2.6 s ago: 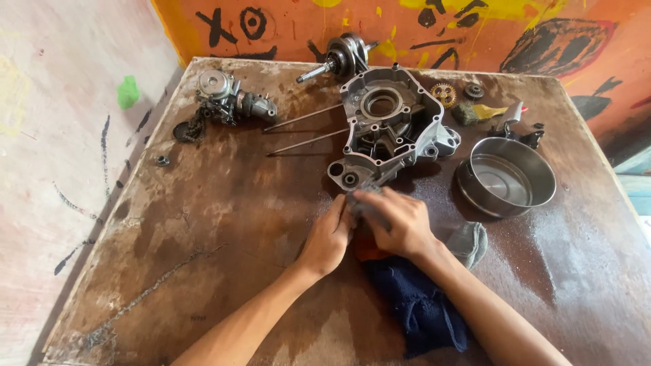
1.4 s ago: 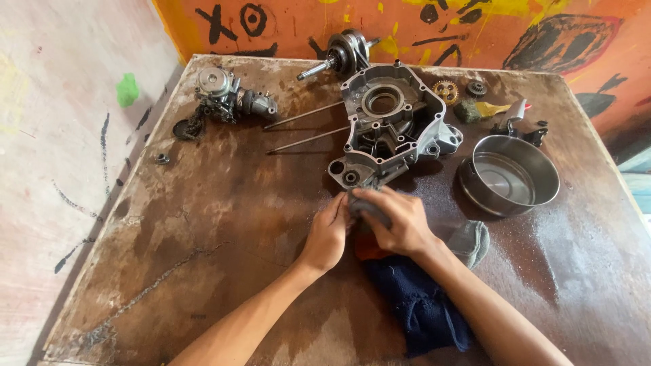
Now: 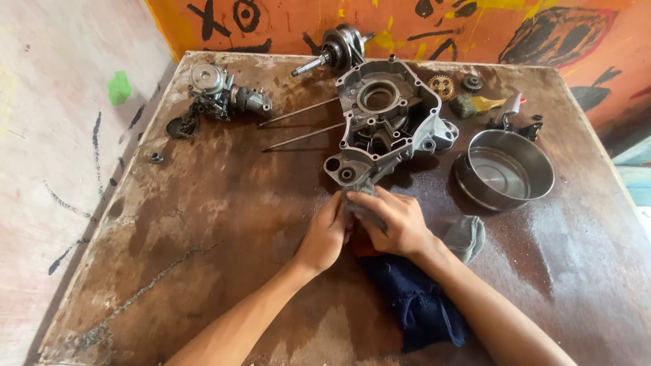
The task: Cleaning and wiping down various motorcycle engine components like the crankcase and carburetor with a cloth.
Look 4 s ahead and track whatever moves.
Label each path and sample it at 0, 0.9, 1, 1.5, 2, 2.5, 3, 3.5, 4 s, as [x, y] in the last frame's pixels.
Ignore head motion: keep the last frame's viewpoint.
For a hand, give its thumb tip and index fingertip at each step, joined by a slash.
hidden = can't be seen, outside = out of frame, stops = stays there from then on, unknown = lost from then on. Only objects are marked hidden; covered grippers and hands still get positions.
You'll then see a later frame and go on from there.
short dark metal rod: hidden [369, 184] [358, 199] [362, 194] [380, 186] [359, 198] [357, 199] [359, 192] [361, 185]
left hand: [346, 201]/[358, 208] [344, 202]/[351, 226] [346, 197]/[353, 219] [353, 202]/[357, 217] [351, 195]/[361, 203] [341, 196]/[347, 225] [339, 199]/[344, 235] [344, 202]/[354, 218] [346, 197]/[352, 194]
right hand: [362, 217]/[354, 194] [363, 208]/[358, 192] [378, 184]/[376, 164] [374, 198]/[368, 177] [366, 224]/[355, 200] [374, 190]/[375, 165] [378, 189]/[377, 164] [369, 206]/[360, 189] [366, 204]/[362, 183]

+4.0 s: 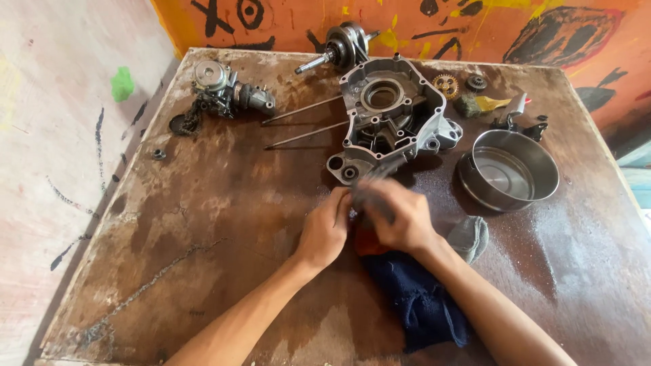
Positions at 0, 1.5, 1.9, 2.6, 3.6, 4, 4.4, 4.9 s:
left hand: [349, 196]/[355, 194] [343, 195]/[359, 193] [345, 193]/[357, 214] [342, 194]/[354, 218] [343, 198]/[362, 196] [356, 200]/[364, 224] [352, 202]/[363, 209] [359, 204]/[361, 212]
right hand: [369, 204]/[365, 183] [366, 214]/[355, 196] [373, 202]/[362, 180] [367, 205]/[362, 187] [364, 205]/[361, 186] [387, 186]/[390, 168] [369, 213]/[365, 194] [384, 188]/[389, 169]

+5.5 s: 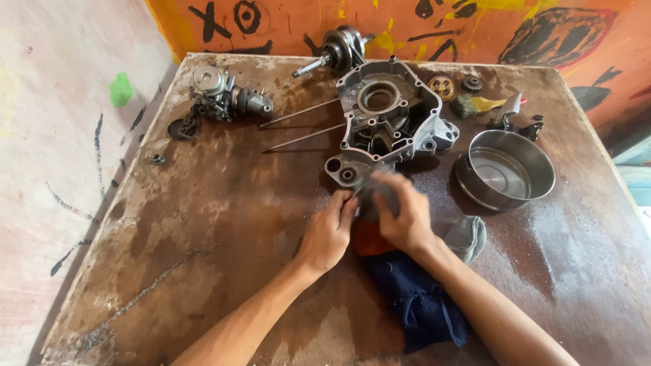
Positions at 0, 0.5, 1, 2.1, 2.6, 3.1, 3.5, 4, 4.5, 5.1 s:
grey, orange and navy cloth: [390, 259] [391, 260] [390, 260] [388, 259] [390, 264] [390, 261] [389, 262] [390, 263] [399, 274] [546, 287]
short dark metal rod: [361, 190] [360, 191] hidden [360, 184] [360, 189] [361, 187] [362, 186] [365, 189] [349, 217] [351, 166]
left hand: [353, 203]/[354, 200] [355, 204]/[352, 197] [352, 205]/[353, 196] [336, 195]/[344, 223] [336, 193]/[348, 220] [349, 201]/[355, 216] [352, 206]/[354, 207] [352, 209]/[352, 200] [362, 215]/[366, 209] [344, 176]/[346, 173]
right hand: [375, 195]/[378, 176] [382, 188]/[380, 172] [367, 205]/[362, 189] [361, 212]/[354, 198] [361, 224]/[346, 209] [371, 195]/[369, 176] [363, 214]/[360, 199] [360, 220]/[354, 200] [387, 238]/[366, 210] [366, 184]/[362, 157]

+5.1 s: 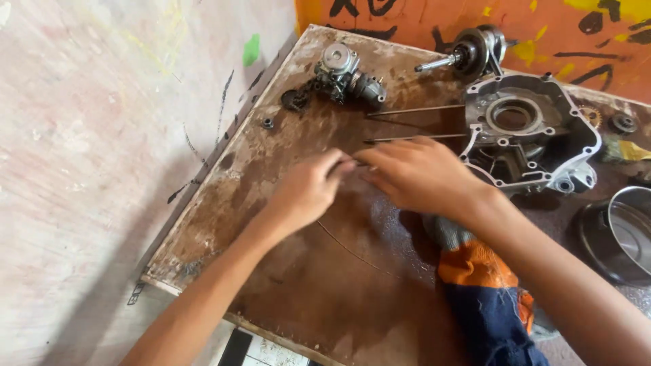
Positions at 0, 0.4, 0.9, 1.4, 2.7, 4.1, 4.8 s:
grey, orange and navy cloth: [480, 285] [480, 285] [480, 285] [480, 285] [431, 271] [414, 261] [406, 260]
short dark metal rod: [353, 161] [336, 147] [329, 144] [338, 152] [237, 166] stops
round metal engine part: [293, 100] [293, 100] [293, 100] [333, 116] [344, 163] [378, 190] [379, 191]
left hand: [347, 171]/[349, 168] [327, 153]/[314, 150] [321, 151]/[318, 141] [331, 133]/[325, 103] [311, 134]/[340, 164] [344, 176]/[369, 183] [352, 179]/[378, 189]
right hand: [368, 179]/[364, 152] [345, 152]/[341, 145] [337, 152]/[336, 142] [358, 159]/[362, 155] [395, 230]/[397, 205] [372, 208]/[381, 183] [374, 211]/[376, 195]

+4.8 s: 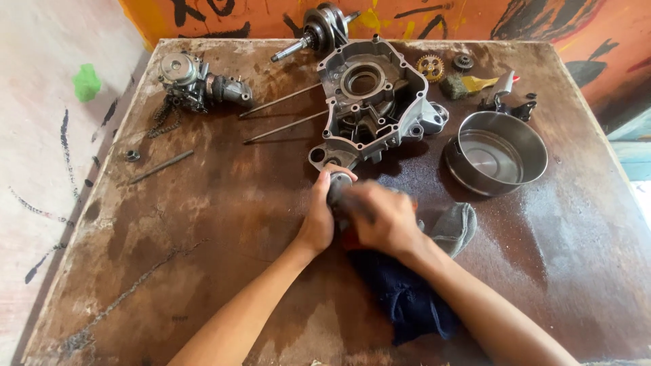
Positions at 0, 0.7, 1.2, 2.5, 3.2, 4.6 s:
round metal engine part: [339, 189] [328, 184] [323, 187] [318, 177] [337, 189] [338, 187]
left hand: [321, 172]/[351, 182] [311, 172]/[339, 176] [306, 174]/[336, 172] [297, 168]/[327, 168] [317, 174]/[348, 179] [325, 174]/[359, 173]
right hand: [347, 206]/[347, 188] [349, 194]/[351, 178] [338, 200]/[341, 178] [340, 218]/[339, 183] [342, 211]/[341, 193] [346, 208]/[346, 186]

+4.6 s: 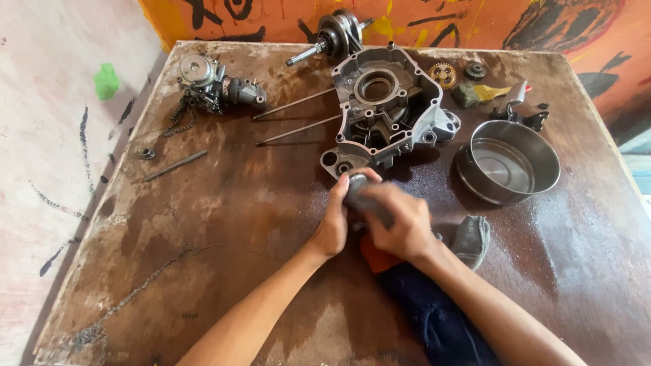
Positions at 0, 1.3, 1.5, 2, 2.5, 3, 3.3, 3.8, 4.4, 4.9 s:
left hand: [341, 176]/[375, 176] [347, 180]/[372, 182] [351, 182]/[374, 182] [349, 174]/[360, 186] [352, 175]/[370, 185] [345, 177]/[362, 188] [341, 179]/[357, 185] [331, 173]/[352, 181] [333, 174]/[352, 180] [333, 172]/[363, 186]
right hand: [361, 210]/[363, 189] [369, 213]/[364, 193] [371, 206]/[365, 185] [363, 211]/[366, 188] [359, 222]/[352, 203] [364, 209]/[368, 189] [362, 210]/[365, 192] [364, 208]/[362, 192] [369, 209]/[366, 192] [367, 205]/[367, 188]

